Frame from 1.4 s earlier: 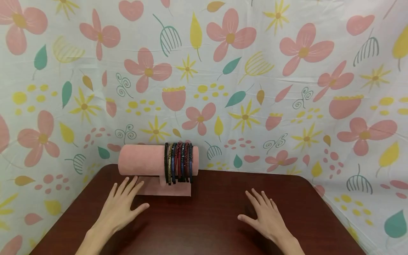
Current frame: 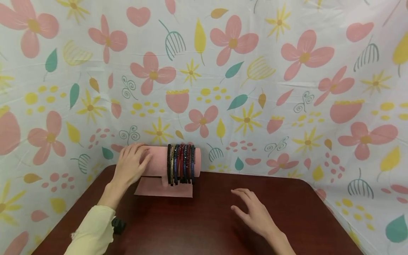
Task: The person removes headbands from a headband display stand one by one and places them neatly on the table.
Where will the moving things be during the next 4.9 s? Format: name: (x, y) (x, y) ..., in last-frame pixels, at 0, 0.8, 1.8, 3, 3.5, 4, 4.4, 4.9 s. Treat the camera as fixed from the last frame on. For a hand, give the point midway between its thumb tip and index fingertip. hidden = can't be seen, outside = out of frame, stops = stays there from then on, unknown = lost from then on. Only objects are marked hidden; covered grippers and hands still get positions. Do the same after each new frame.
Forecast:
blue beaded headband: (193, 162) (193, 162) (193, 162) (193, 162) (191, 161) (193, 161) (197, 161) (204, 162)
right hand: (237, 199) (233, 195) (221, 177) (198, 160) (194, 161) (196, 161) (199, 160) (206, 160)

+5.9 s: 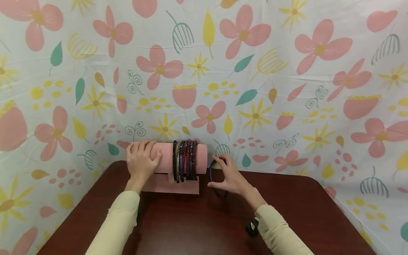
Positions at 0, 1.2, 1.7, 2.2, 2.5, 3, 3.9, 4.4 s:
blue beaded headband: (214, 176) (210, 191) (212, 193) (216, 197) stops
right hand: (217, 170) (211, 189) (210, 192) (215, 183) (217, 178) (218, 170) (204, 156) (197, 156)

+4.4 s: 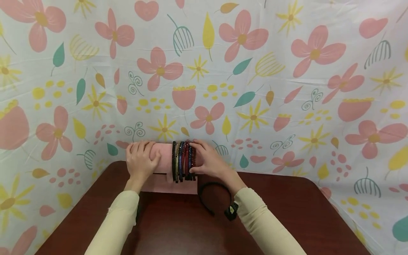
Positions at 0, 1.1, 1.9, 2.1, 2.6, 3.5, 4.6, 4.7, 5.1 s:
red beaded headband: (193, 159) (198, 159) (211, 159) (215, 161) (223, 166) (234, 182) (241, 193) stops
right hand: (196, 156) (201, 158) (214, 159) (218, 159) (226, 163) (237, 175) (241, 185) (241, 186) (241, 189)

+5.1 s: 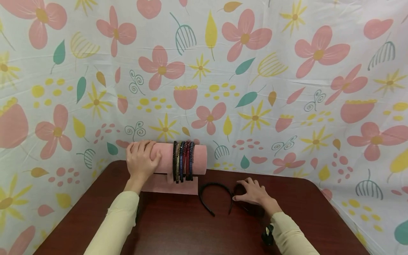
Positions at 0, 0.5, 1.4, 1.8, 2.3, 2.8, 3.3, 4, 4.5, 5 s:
right hand: (242, 190) (243, 186) (235, 174) (228, 168) (217, 162) (207, 158) (198, 158) stops

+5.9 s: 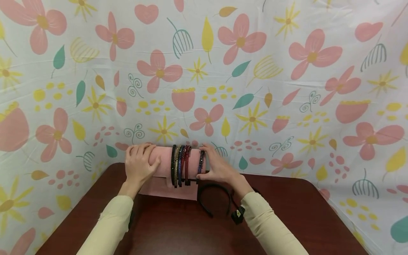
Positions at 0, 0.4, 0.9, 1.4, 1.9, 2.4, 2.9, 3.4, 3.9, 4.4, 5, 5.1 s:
blue beaded headband: (201, 163) (208, 163) (218, 165) (229, 170) (242, 176) (258, 187) (268, 194) (272, 197) (273, 198) (275, 200) (280, 202) (280, 202)
right hand: (205, 161) (210, 161) (222, 163) (234, 168) (246, 173) (262, 181) (270, 187) (273, 191) (274, 192) (275, 194) (270, 184) (269, 182)

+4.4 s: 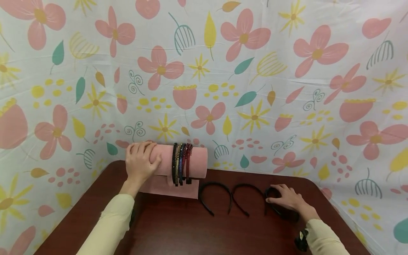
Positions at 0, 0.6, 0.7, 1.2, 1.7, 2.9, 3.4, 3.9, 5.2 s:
red beaded headband: (188, 161) (188, 161) (188, 161) (188, 161) (188, 161) (188, 161) (188, 161) (188, 160) (197, 159)
right hand: (276, 193) (272, 183) (271, 181) (263, 177) (253, 170) (217, 157) (206, 155) (195, 153) (200, 156)

